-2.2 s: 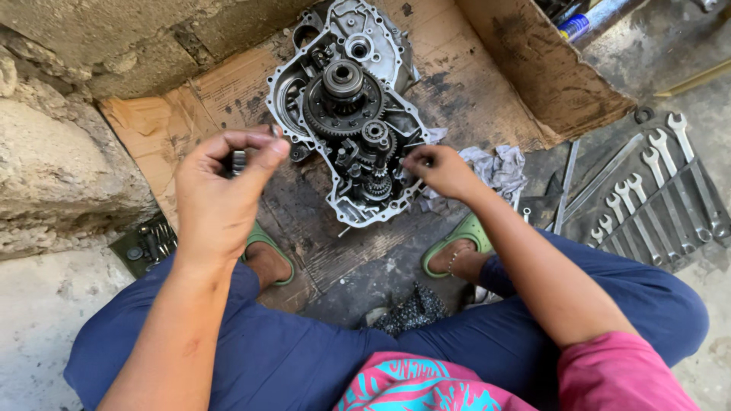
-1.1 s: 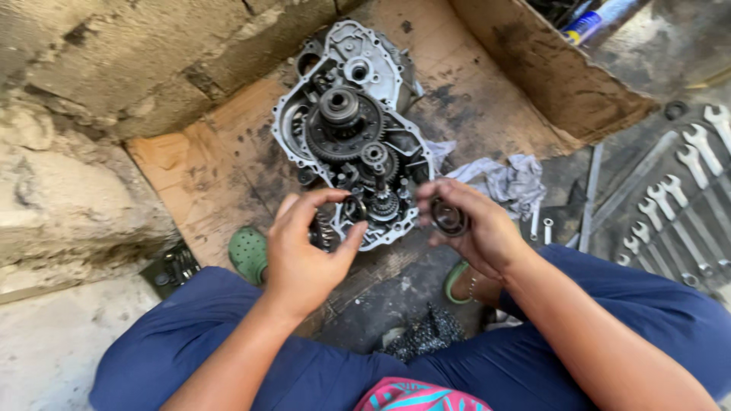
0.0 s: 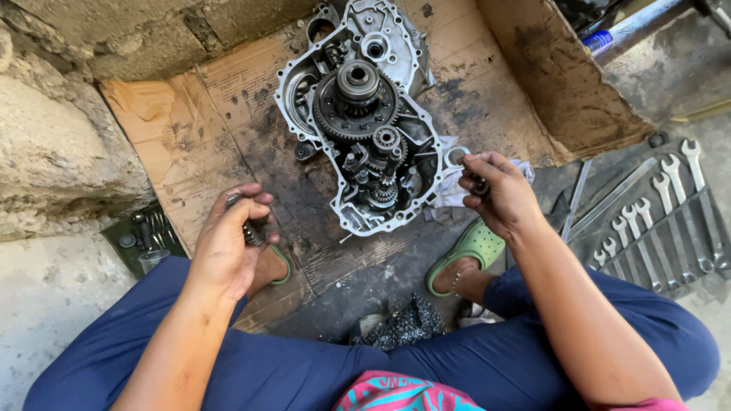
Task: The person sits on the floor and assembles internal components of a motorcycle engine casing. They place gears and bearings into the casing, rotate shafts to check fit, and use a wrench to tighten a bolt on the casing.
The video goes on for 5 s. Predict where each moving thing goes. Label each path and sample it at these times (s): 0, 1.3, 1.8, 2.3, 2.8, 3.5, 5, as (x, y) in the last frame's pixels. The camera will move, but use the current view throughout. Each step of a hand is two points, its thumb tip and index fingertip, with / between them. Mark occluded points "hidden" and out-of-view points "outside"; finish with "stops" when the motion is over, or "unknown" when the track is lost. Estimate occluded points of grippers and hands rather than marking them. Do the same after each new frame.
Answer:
small dark toothed gear: (248, 226) (270, 212) (266, 218) stops
steel ball bearing: (479, 186) hidden (416, 163) (414, 166) (405, 176) stops
left hand: (260, 208)/(254, 187) (277, 207)/(280, 179) (276, 213)/(277, 183) stops
right hand: (471, 158)/(473, 163) (406, 150)/(400, 143) (402, 159)/(403, 151) (394, 174)/(403, 162) (394, 186)/(399, 167) (391, 186)/(395, 169) (390, 184)/(400, 165)

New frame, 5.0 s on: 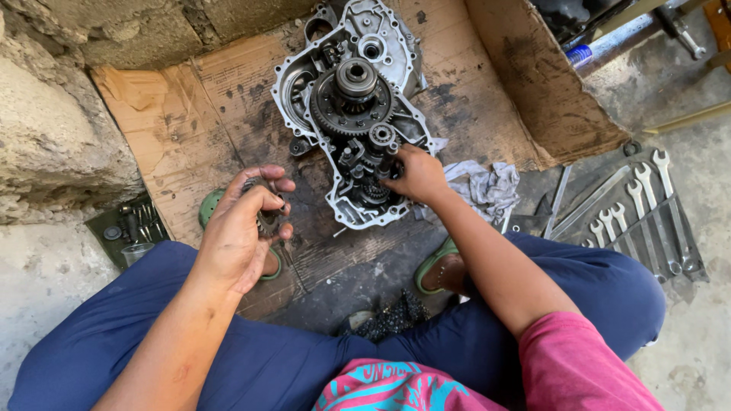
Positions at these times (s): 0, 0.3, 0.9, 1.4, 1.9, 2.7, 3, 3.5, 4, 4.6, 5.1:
small dark toothed gear: (264, 209) (268, 209) (267, 209) (291, 191) (339, 189) (287, 188) (281, 189) (293, 189) (302, 184) (329, 171) (293, 171)
steel ball bearing: (395, 170) (395, 171) (405, 159) (416, 146) (429, 180) (441, 191) hidden hidden hidden hidden hidden
shiny roller bearing: (383, 134) (383, 134) (383, 134) (383, 134) (383, 134) (383, 134) (383, 134) (416, 96) (444, 184) hidden hidden
thin metal washer ring: hidden hidden hidden (395, 144) (382, 175) (321, 167) (314, 169) (326, 168) (335, 167) (368, 159) (395, 122)
left hand: (276, 201)/(277, 174) (278, 200)/(280, 175) (278, 201)/(280, 175) (305, 182)/(301, 176) (364, 184)/(367, 180) (305, 173)/(309, 173) (300, 176)/(302, 176) (314, 176)/(316, 173) (326, 173)/(326, 174) (355, 159)/(353, 160) (317, 153)/(324, 149)
right hand: (384, 182)/(394, 163) (384, 182)/(393, 165) (384, 182)/(395, 161) (398, 158)/(407, 134) (385, 194)/(396, 157) (438, 185)/(449, 173) (398, 143)/(401, 120) (406, 122)/(419, 87) (432, 192)/(444, 170) (390, 151)/(382, 150) (404, 119)/(402, 120)

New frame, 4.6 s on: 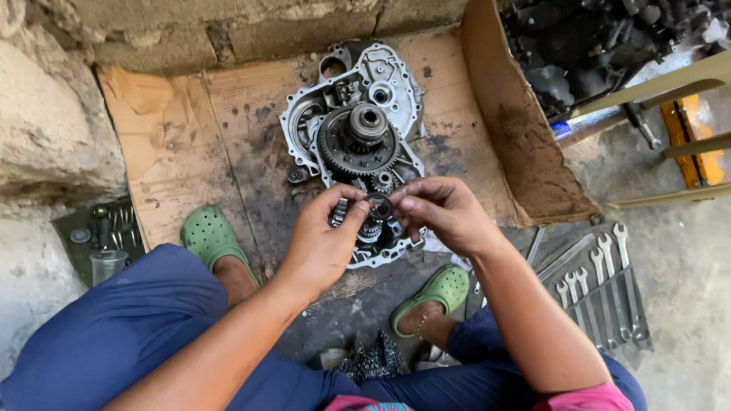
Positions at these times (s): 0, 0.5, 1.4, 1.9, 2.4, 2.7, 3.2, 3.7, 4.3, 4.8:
small dark toothed gear: (339, 213) (305, 212) (321, 212) (330, 207) (370, 245) (392, 263) (399, 237) (406, 253) (316, 239) (284, 234)
thin metal washer ring: (378, 207) (399, 169) (391, 184) (409, 170) (404, 232) (391, 239) (406, 242) (422, 245) (487, 225) (477, 217)
left hand: (367, 206)/(364, 206) (339, 201)/(344, 197) (353, 204)/(356, 205) (365, 201)/(364, 198) (388, 243)/(390, 242) (385, 250)/(388, 247) (406, 233)/(403, 230) (405, 249)/(405, 241) (276, 223)/(260, 191) (281, 236)/(277, 221)
right hand: (400, 203)/(391, 200) (409, 168)/(406, 168) (399, 180)/(397, 180) (425, 165)/(423, 165) (418, 227)/(414, 220) (428, 229)/(418, 219) (412, 250)/(423, 212) (420, 268)/(434, 233) (479, 241)/(499, 208) (467, 235)/(483, 202)

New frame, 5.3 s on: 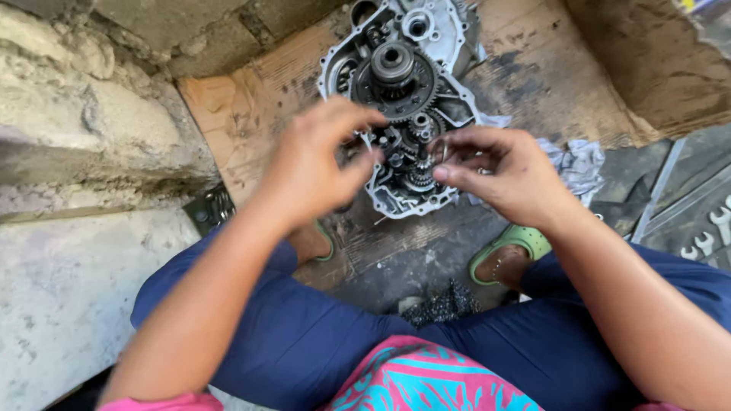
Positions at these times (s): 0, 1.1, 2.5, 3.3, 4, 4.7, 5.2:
left hand: (368, 159)/(371, 127) (423, 153)/(428, 127) (416, 160)/(403, 140) (416, 163)/(413, 130) (418, 161)/(418, 132) (415, 163)/(412, 136) (345, 140)/(339, 107)
right hand: (443, 174)/(439, 150) (568, 107)/(553, 90) (592, 124)/(588, 105) (573, 125)/(569, 108) (568, 130)/(564, 109) (562, 129)/(558, 112) (498, 166)/(513, 158)

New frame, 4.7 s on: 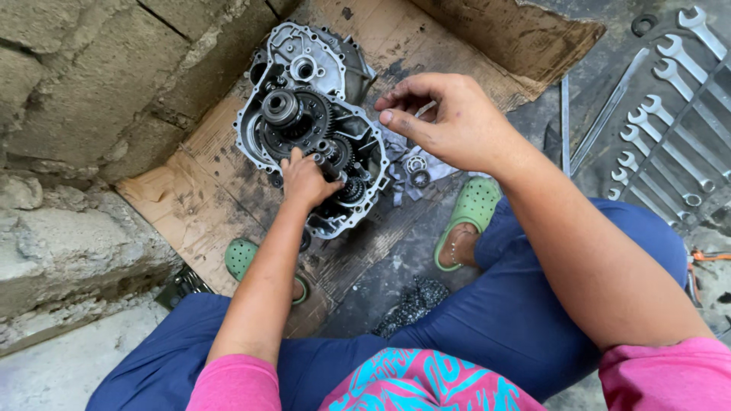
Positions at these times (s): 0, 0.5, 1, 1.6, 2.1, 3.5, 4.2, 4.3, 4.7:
shiny roller bearing: (420, 178) (420, 178) (415, 178) (387, 94) (315, 155) (329, 173) (326, 146) (322, 147) (314, 148)
left hand: (340, 187)/(329, 165) (235, 190)/(224, 165) (181, 216)/(170, 189) (188, 199)/(180, 174) (192, 213)/(186, 188) (222, 218)/(215, 192) (218, 223)/(215, 200) (221, 223)/(217, 200) (226, 218)/(222, 197)
right hand: (388, 120)/(385, 108) (417, 165)/(429, 153) (408, 186)/(424, 159) (393, 103)/(393, 84) (334, 171)/(316, 139) (352, 186)/(339, 154) (342, 159)/(338, 131) (340, 159)/(335, 133) (338, 161)/(322, 135)

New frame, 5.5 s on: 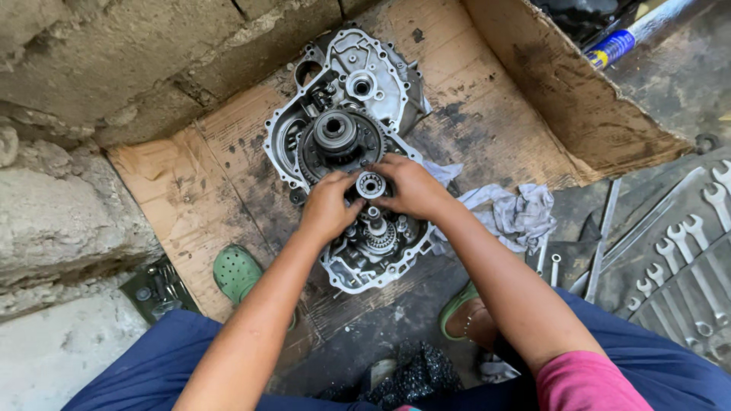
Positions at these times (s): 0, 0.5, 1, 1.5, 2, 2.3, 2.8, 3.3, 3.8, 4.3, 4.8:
shiny roller bearing: (370, 185) (367, 183) (370, 184) (366, 177) (370, 155) (368, 169) (365, 181) stops
left hand: (363, 202)/(359, 172) (362, 179)/(359, 170) (364, 180)/(365, 169) (354, 176)/(357, 163) (349, 162)/(351, 148) (368, 189)/(356, 157) (371, 198)/(361, 165) (375, 200)/(364, 169) (371, 200)/(370, 166) (371, 203)/(379, 166) (379, 197)/(348, 179)
right hand: (376, 205)/(367, 168) (371, 203)/(367, 165) (374, 202)/(369, 166) (370, 197)/(368, 159) (389, 145)/(363, 157) (379, 155)/(367, 160) (375, 171)/(371, 176) (373, 173)/(368, 168) (379, 176)/(373, 169) (456, 159)/(458, 165) (447, 227)/(452, 199)

